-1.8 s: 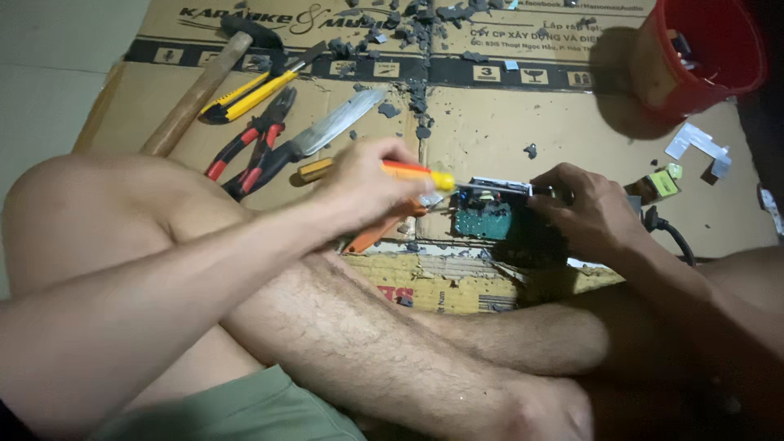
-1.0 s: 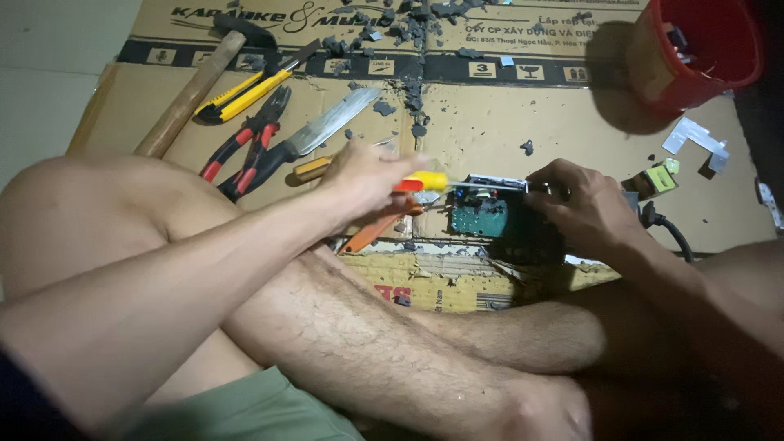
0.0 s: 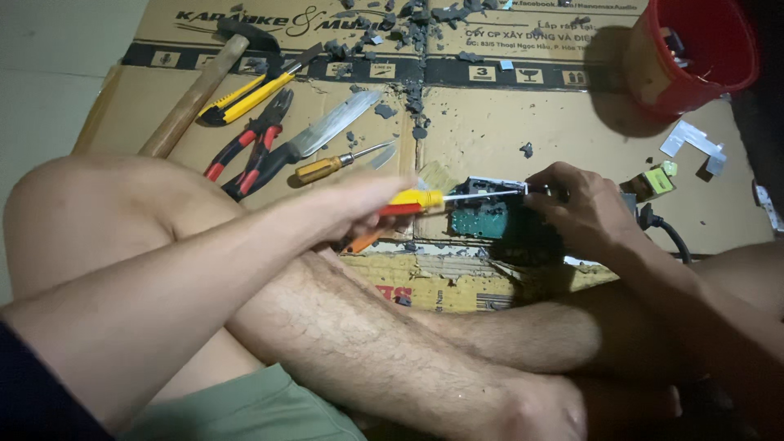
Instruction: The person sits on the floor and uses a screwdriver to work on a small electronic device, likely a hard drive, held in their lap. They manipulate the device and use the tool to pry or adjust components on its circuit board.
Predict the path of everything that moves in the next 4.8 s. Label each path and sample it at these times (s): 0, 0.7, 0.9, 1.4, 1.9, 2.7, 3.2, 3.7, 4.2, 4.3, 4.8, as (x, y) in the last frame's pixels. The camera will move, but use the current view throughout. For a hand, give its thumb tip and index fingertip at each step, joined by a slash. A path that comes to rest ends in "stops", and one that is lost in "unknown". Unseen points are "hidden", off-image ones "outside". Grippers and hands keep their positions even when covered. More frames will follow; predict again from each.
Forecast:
yellow and red screwdriver: (431, 198) (427, 194) (429, 169) (433, 212) (432, 211) (431, 171) (432, 210) (428, 195) (430, 169) (427, 186) (430, 180)
left hand: (416, 180)/(408, 212) (393, 174)/(394, 194) (398, 168)/(402, 151) (422, 212)/(418, 229) (411, 190)/(406, 230) (411, 176)/(398, 147) (403, 188)/(397, 221) (402, 185)/(397, 206) (409, 149)/(395, 151) (400, 163)/(388, 194) (405, 163)/(387, 179)

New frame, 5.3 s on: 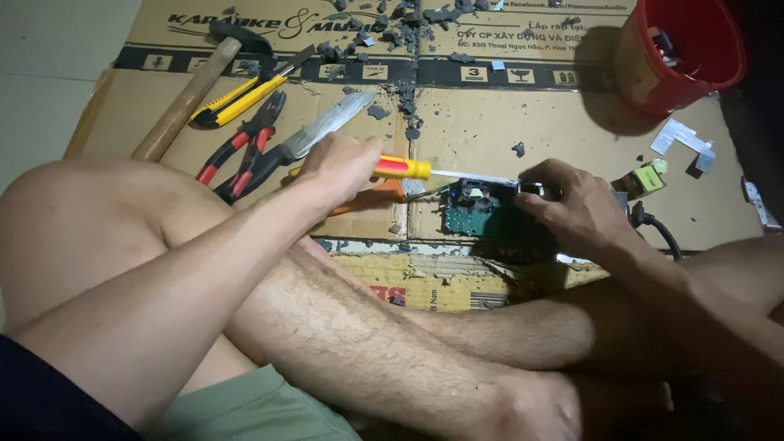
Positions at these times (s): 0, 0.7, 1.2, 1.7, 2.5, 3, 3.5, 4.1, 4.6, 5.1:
yellow and red screwdriver: (419, 170) (407, 160) (401, 164) (401, 156) (379, 136) (379, 143) stops
small amber-handled screwdriver: (295, 173) (295, 173) (295, 173) (295, 173) (295, 173) (295, 173) (295, 173) (316, 163) (333, 156) (452, 172)
orange-handled paintbrush: (393, 191) (393, 191) (393, 191) (393, 191) (393, 191) (393, 191) (384, 171) (396, 203) stops
left hand: (385, 159)/(372, 180) (369, 146)/(359, 165) (371, 146)/(357, 177) (367, 146)/(355, 179) (352, 139)/(350, 164) (367, 154)/(357, 151) (364, 199)/(348, 190) (346, 167)/(351, 140) (336, 172)/(320, 168) (461, 178)/(455, 181)
right hand: (520, 196)/(523, 181) (502, 212)/(502, 199) (503, 209)/(502, 204) (559, 158)/(549, 160) (500, 228)/(492, 172) (501, 222)/(514, 168) (493, 247)/(513, 185) (495, 247)/(510, 184) (529, 258)/(523, 192) (520, 256)/(523, 194)

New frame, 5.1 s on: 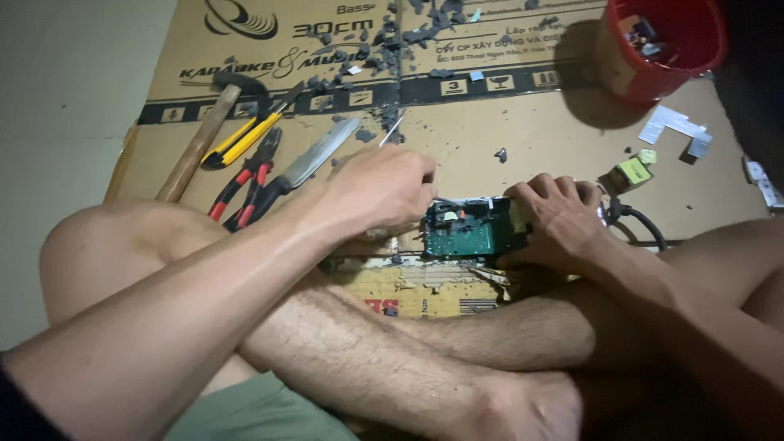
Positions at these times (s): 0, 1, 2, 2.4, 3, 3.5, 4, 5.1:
small amber-handled screwdriver: (410, 192) (408, 174) (416, 185) (424, 201) (426, 193) (453, 163) (402, 183) (401, 208)
left hand: (426, 194)/(425, 197) (412, 209)/(414, 218) (418, 198)/(408, 208) (405, 229)/(401, 231) (421, 213)/(407, 214) (440, 187)/(435, 197) (410, 198)/(416, 205) (405, 203)/(406, 213)

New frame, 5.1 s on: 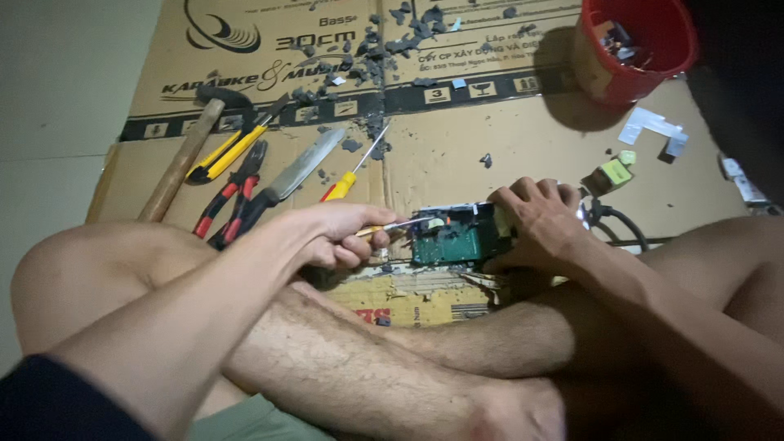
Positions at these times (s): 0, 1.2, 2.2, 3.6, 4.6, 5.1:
small amber-handled screwdriver: (385, 227) (416, 203) (367, 225) (382, 210) (371, 217) (416, 206)
left hand: (393, 214)/(395, 224) (419, 205)/(417, 204) (378, 232)/(376, 244) (383, 216)/(376, 223) (389, 213)/(389, 226) (420, 201)/(425, 219)

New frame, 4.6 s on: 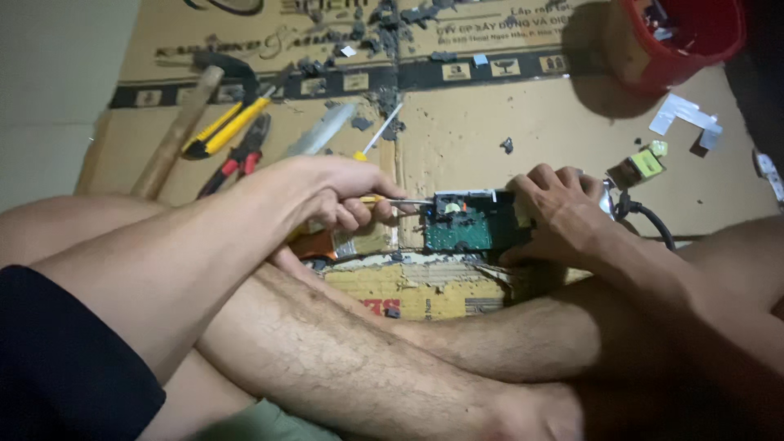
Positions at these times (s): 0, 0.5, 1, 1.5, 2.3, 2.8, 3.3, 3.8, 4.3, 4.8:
small amber-handled screwdriver: (385, 201) (434, 191) (425, 243) (403, 244) (427, 199) (408, 193) (411, 213) (414, 186) (445, 188) (435, 168)
left hand: (405, 197)/(404, 212) (439, 186)/(442, 205) (434, 271)/(425, 244) (410, 270)/(419, 271) (432, 203)/(428, 207) (417, 206)/(416, 210) (411, 225)/(415, 223) (412, 196)/(416, 205) (441, 190)/(441, 196) (439, 175)/(431, 172)

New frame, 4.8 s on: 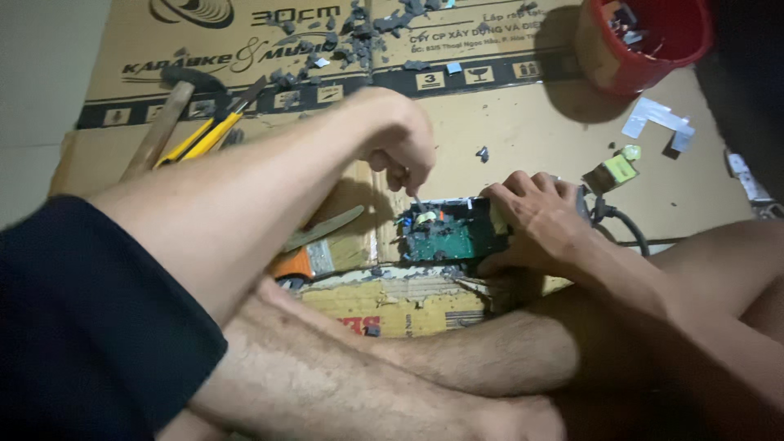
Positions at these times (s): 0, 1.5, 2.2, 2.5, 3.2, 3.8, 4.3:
small amber-handled screwdriver: (408, 181) (454, 198) (414, 187) (431, 161) (383, 191) (397, 207) (378, 183)
left hand: (412, 188)/(404, 185) (460, 196)/(452, 203) (430, 183)/(422, 190) (436, 169)/(430, 176) (389, 185)/(390, 194) (423, 219)/(404, 234) (391, 190)/(398, 196)
right hand: (489, 267)/(487, 197) (461, 257)/(493, 194) (488, 246)/(488, 200) (475, 256)/(493, 200) stops

